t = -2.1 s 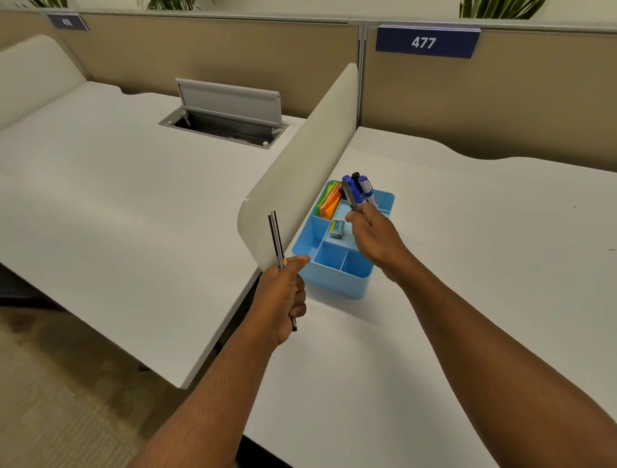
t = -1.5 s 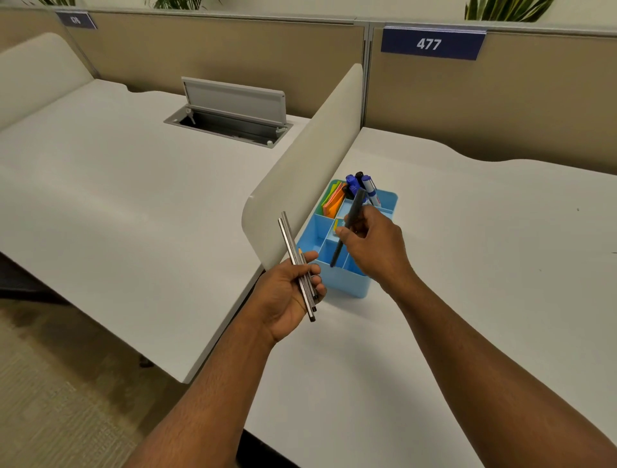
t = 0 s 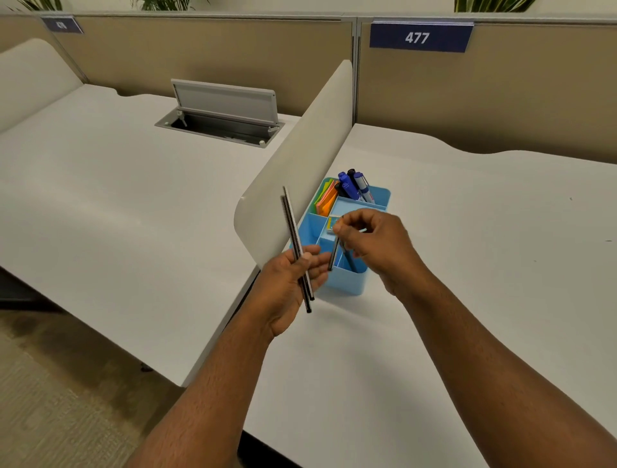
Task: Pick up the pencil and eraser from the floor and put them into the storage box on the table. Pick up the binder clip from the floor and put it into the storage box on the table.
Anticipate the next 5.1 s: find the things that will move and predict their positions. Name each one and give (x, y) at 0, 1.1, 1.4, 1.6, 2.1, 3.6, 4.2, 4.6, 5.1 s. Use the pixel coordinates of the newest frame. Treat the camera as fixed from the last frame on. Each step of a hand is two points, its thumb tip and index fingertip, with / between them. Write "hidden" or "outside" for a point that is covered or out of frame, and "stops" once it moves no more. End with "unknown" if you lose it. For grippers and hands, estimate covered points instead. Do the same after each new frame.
bunch of striped pencils: (298, 251) (315, 235) (319, 232) stops
left hand: (309, 254)/(321, 248) (325, 247)/(316, 235) (317, 252)/(305, 230) (310, 251)/(303, 231) (322, 260)/(310, 244) (277, 302)/(265, 266) (292, 325)/(283, 284) (285, 435)/(283, 371) outside
right hand: (335, 223)/(337, 224) (322, 239)/(324, 225) (345, 225)/(341, 221) (369, 232)/(365, 229) (348, 255)/(358, 243) (300, 246)/(303, 240) (316, 315)/(325, 302) (304, 443)/(335, 409) outside

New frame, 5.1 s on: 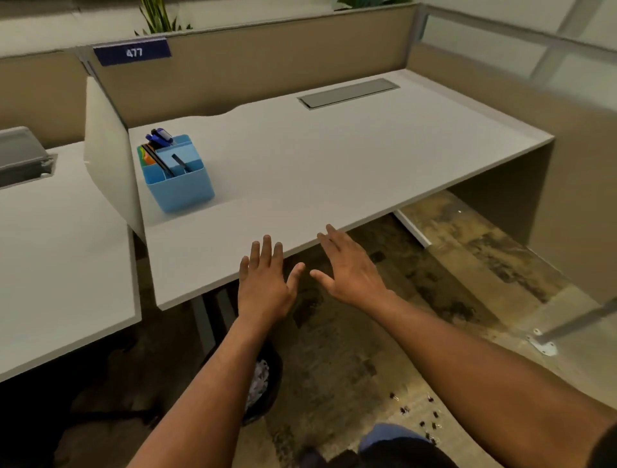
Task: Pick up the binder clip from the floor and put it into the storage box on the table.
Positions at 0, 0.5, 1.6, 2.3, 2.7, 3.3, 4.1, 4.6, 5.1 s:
black binder clip: (392, 396) (392, 396) (392, 396) (392, 396) (394, 402) (397, 412) hidden hidden hidden
black binder clip: (431, 399) (431, 399) (431, 399) (431, 399) (432, 399) (442, 407) hidden hidden hidden
left hand: (303, 265)/(279, 240) (417, 318)/(385, 288) (478, 380)/(463, 360) (413, 404)/(408, 397) (391, 403)/(395, 396) (395, 410)/(397, 406) (406, 413)/(400, 410) (407, 414)/(408, 410) (408, 410)/(400, 405)
right hand: (315, 272)/(326, 232) (455, 327)/(471, 290) (535, 388)/(539, 365) (453, 408)/(451, 402) (433, 402)/(433, 395) (443, 410)/(440, 405) (440, 420)/(438, 414) (436, 417)/(443, 422) (445, 416)/(446, 416)

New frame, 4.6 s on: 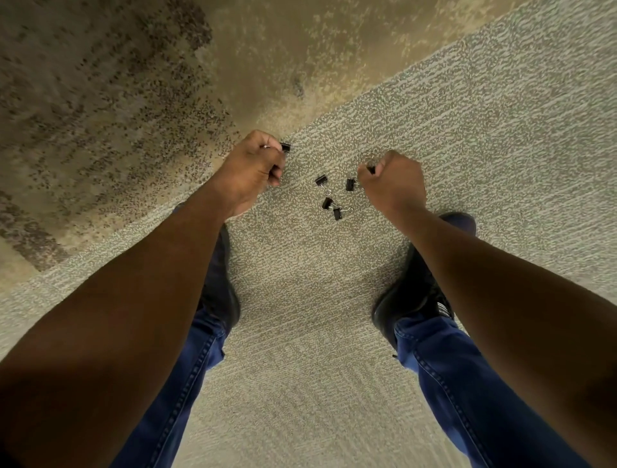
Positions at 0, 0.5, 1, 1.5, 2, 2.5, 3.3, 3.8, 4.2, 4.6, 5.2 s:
black binder clip: (337, 213) (337, 213) (337, 213) (337, 213) (337, 213) (337, 213) (353, 223) hidden hidden hidden hidden
left hand: (277, 161)/(279, 152) (292, 148)/(275, 134) (271, 133)/(289, 133) (287, 95)/(288, 113) (265, 141)/(262, 152) (304, 160)/(295, 178) (310, 158)/(301, 164) (285, 132)/(276, 148) (255, 100)/(258, 128) unknown
right hand: (361, 166)/(374, 176) (379, 172)/(378, 175) (353, 131)/(336, 140) (344, 123)/(335, 107) (350, 198)/(347, 175) (353, 209)/(347, 215) (349, 210)/(345, 211) (322, 211)/(332, 195) (325, 192)/(328, 206) unknown

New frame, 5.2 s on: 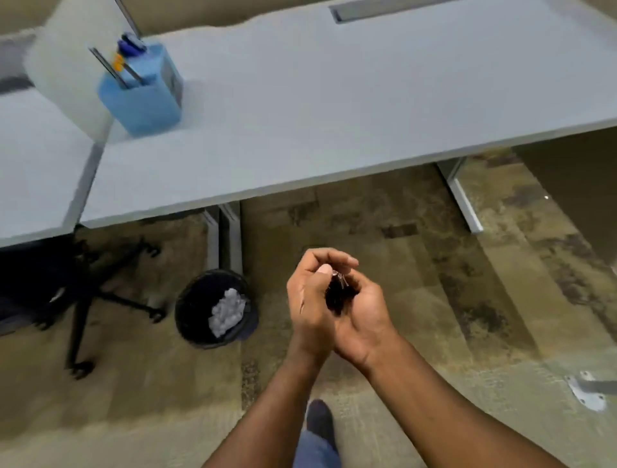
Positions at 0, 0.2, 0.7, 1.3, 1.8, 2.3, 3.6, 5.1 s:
translucent storage box drawer: hidden hidden hidden (174, 86) (174, 86) (176, 94) (186, 79) (180, 82)
left hand: (326, 268)/(346, 261) (274, 226)/(298, 206) (176, 97)/(182, 88) (151, 97)/(128, 86) (151, 101)/(135, 92) (153, 107)/(135, 92) (151, 112)/(135, 94) (150, 115)/(134, 95)
right hand: (336, 269)/(319, 261) (286, 224)/(263, 217) (212, 133)/(202, 136) (209, 93)/(204, 99) (180, 90)/(181, 90) (174, 87)/(179, 103) (200, 66)/(199, 71) (195, 80)/(187, 84)

